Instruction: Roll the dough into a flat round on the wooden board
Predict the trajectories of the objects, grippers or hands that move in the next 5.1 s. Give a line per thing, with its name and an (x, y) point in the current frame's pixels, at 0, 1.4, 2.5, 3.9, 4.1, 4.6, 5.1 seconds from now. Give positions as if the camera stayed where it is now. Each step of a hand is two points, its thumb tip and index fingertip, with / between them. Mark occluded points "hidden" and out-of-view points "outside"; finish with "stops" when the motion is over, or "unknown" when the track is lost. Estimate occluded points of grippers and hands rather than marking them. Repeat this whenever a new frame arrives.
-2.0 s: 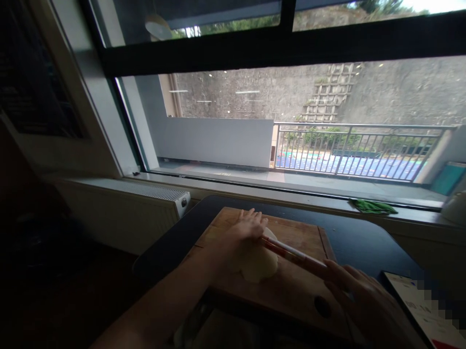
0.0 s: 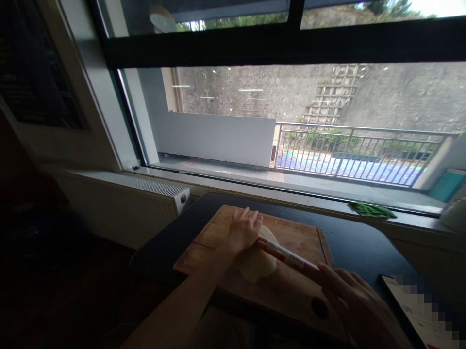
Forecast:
wooden rolling pin with red and white label: (291, 259) (215, 244) (218, 240) (221, 245) (221, 237) (219, 248) (217, 241)
left hand: (262, 218)/(261, 214) (187, 256)/(196, 239) (188, 251)/(196, 236) (198, 252)/(205, 237) (191, 250)/(198, 235) (193, 257)/(202, 239) (184, 256)/(193, 239)
right hand: (328, 289)/(315, 266) (246, 225)/(248, 219) (243, 210)/(245, 208) (251, 225)/(252, 220) (241, 212)/(243, 207) (253, 243)/(259, 226) (243, 221)/(245, 217)

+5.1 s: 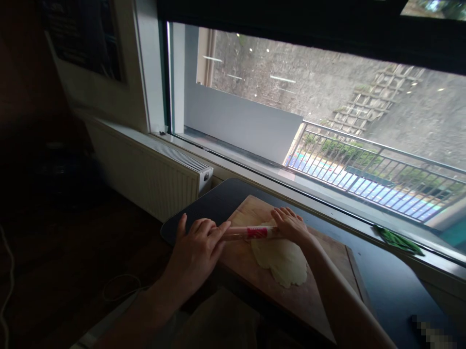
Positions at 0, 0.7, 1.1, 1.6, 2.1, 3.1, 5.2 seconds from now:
wooden rolling pin with red and white label: (250, 233) (249, 230) (254, 237) (251, 235) (248, 227) (251, 230) (332, 255)
left hand: (221, 240)/(231, 225) (222, 237)/(231, 222) (232, 241)/(240, 224) (226, 241)/(235, 225) stops
right hand: (276, 219)/(275, 214) (272, 212)/(272, 208) (283, 229)/(284, 220) (281, 223)/(280, 217) (266, 201)/(268, 196) (276, 211)/(276, 206) (349, 283)/(344, 260)

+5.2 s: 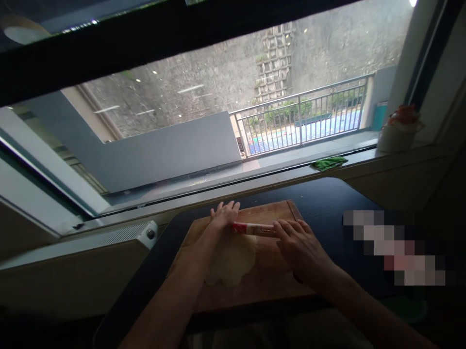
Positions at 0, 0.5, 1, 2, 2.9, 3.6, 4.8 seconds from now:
wooden rolling pin with red and white label: (261, 230) (248, 249) (256, 237) (247, 253) (247, 247) (248, 249) (253, 236)
right hand: (281, 242)/(272, 226) (274, 266)/(260, 249) (278, 250)/(268, 234) (273, 263)/(263, 250) (271, 247)/(267, 232) (274, 250)/(271, 229) (268, 226)/(270, 227)

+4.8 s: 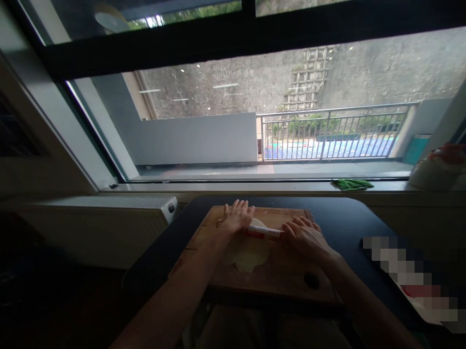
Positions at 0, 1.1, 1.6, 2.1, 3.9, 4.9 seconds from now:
wooden rolling pin with red and white label: (268, 234) (267, 243) (267, 237) (269, 233) (266, 237) (260, 244)
left hand: (254, 208)/(249, 204) (250, 234)/(247, 223) (249, 223)/(249, 216) (255, 210)/(251, 214) unknown
right hand: (286, 228)/(285, 230) (288, 247)/(289, 228) (286, 235)/(287, 224) (287, 226)/(286, 221) (284, 233)/(283, 229) (286, 251)/(281, 233)

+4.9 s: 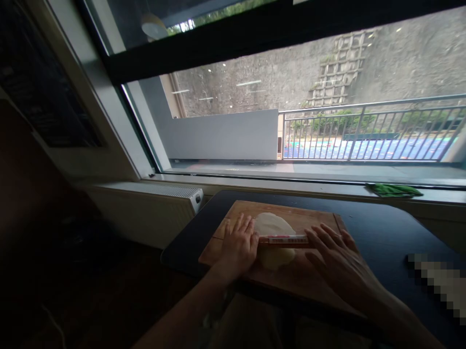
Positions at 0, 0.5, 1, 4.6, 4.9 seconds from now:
wooden rolling pin with red and white label: (284, 241) (295, 236) (296, 245) (302, 212) (283, 224)
left hand: (257, 232)/(256, 220) (266, 196)/(265, 203) (271, 206)/(266, 201) (298, 208)/(293, 209) (274, 239)/(274, 227)
right hand: (313, 253)/(307, 234) (348, 264)/(320, 241) (331, 270)/(310, 250) (319, 207)/(311, 205) (287, 215)/(287, 209)

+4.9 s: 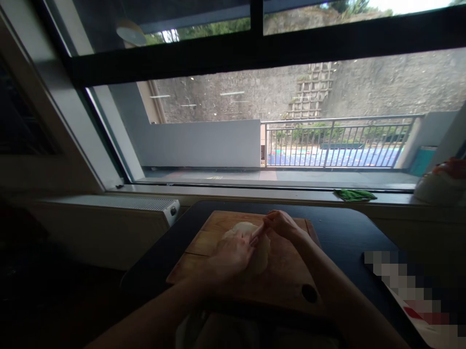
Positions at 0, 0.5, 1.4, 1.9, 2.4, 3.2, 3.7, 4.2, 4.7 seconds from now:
wooden rolling pin with red and white label: (258, 233) (251, 264) (245, 267) (248, 274) (237, 248) (245, 258) (248, 248) (245, 274) (253, 259)
left hand: (249, 249)/(250, 236) (241, 283)/(249, 256) (232, 281)/(236, 261) (230, 294)/(236, 267) (219, 250)/(221, 249) (226, 244)/(228, 235) (232, 224)/(231, 225) (218, 247)/(220, 239) (234, 221)/(230, 216)
right hand: (263, 223)/(264, 217) (274, 244)/(271, 230) (261, 237)/(263, 229) (275, 262)/(271, 242) (250, 225)/(251, 221) (250, 256)/(256, 240) (253, 239)/(258, 229) (256, 293)/(254, 266) (267, 273)/(267, 257)

